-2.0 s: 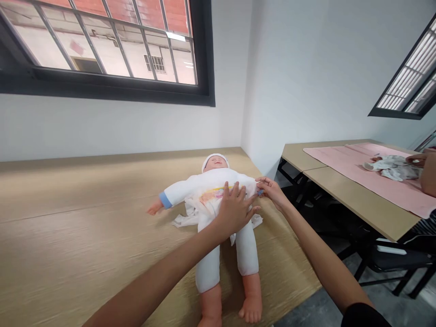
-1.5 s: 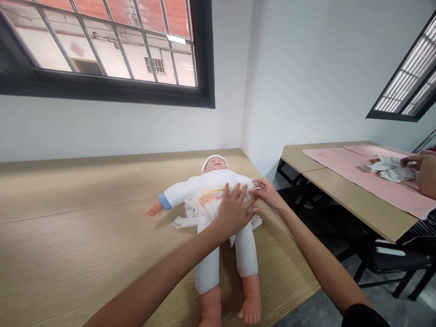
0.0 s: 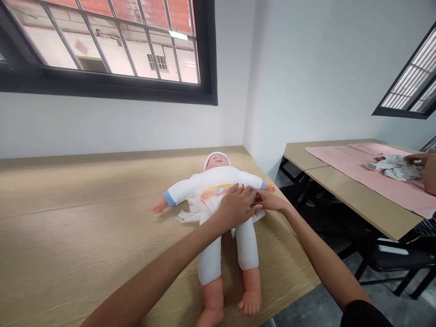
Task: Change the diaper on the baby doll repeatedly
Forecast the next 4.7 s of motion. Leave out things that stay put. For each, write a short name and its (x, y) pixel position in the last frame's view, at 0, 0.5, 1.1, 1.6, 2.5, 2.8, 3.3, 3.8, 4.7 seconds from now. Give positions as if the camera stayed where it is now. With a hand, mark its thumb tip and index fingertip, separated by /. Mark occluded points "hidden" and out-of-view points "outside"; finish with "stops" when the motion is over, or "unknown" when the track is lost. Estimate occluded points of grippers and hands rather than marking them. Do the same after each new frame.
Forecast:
left hand: (260, 206)/(255, 196) (263, 217)/(257, 203) (261, 216)/(251, 200) (263, 217)/(250, 197) (262, 209)/(248, 189) (263, 212)/(247, 190) (262, 213)/(249, 193) (263, 213)/(249, 192) (265, 218)/(257, 203)
right hand: (251, 207)/(250, 201) (253, 191)/(257, 187) (257, 185)/(256, 182) (251, 193)/(250, 184) (256, 185)/(261, 181) (253, 187)/(258, 181) (257, 184)/(262, 179) (256, 183)/(266, 182) (236, 191)/(237, 182)

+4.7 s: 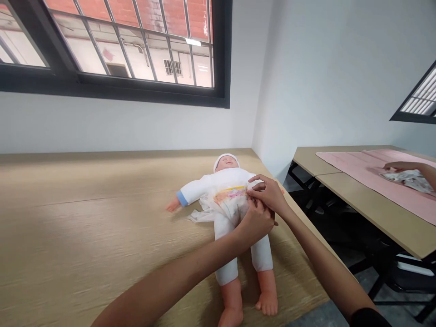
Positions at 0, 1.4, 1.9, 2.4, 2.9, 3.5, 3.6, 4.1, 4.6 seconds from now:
right hand: (248, 193)/(249, 184) (259, 185)/(256, 178) (256, 187)/(253, 184) (260, 187)/(251, 186) (258, 186)/(246, 189) (258, 186)/(246, 185) (258, 186)/(246, 184) (258, 186)/(248, 185) (259, 183)/(250, 183)

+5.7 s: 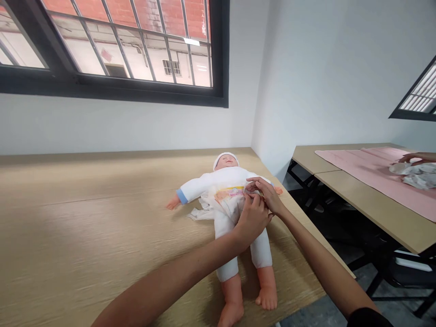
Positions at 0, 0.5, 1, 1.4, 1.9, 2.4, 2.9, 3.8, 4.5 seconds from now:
left hand: (272, 213)/(262, 202) (272, 213)/(263, 203) (272, 213)/(263, 205) (272, 213)/(263, 205) (271, 213)/(265, 205) (271, 213)/(266, 205) (258, 206)/(253, 207) unknown
right hand: (256, 182)/(248, 181) (256, 183)/(248, 183) (256, 184)/(248, 184) (256, 183)/(249, 185) (256, 184)/(247, 187) (256, 185)/(246, 187) (255, 185)/(244, 185) (241, 195)/(239, 188) (210, 198)/(210, 196)

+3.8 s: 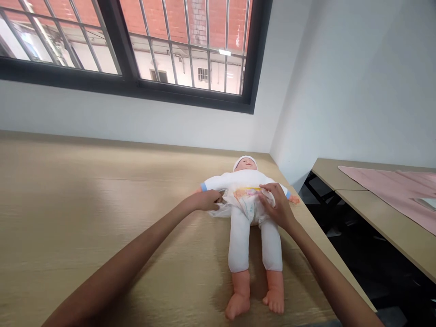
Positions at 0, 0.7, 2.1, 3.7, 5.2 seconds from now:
right hand: (259, 197)/(258, 190) (229, 195)/(229, 193) (236, 186)/(235, 177) unknown

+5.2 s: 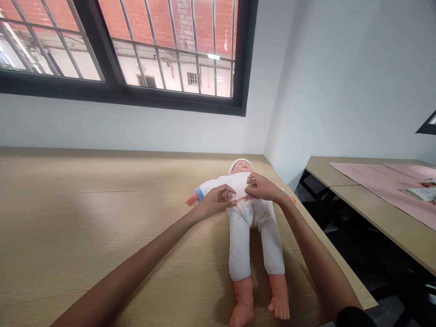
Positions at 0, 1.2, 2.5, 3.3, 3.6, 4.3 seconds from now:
left hand: (239, 203)/(234, 197) (235, 199)/(230, 207) (236, 207)/(247, 202) (240, 209)/(251, 200) (246, 214)/(253, 198) (243, 209)/(251, 196)
right hand: (249, 192)/(248, 185) (247, 194)/(247, 186) (257, 180)/(261, 175) (271, 195)/(269, 200) (270, 196)/(269, 201) (279, 191)/(278, 193)

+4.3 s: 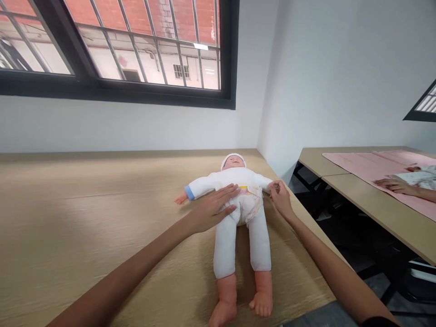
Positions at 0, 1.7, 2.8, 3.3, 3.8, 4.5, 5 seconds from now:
left hand: (234, 206)/(241, 192) (197, 196)/(198, 188) (201, 191)/(195, 189) (203, 193)/(196, 190) unknown

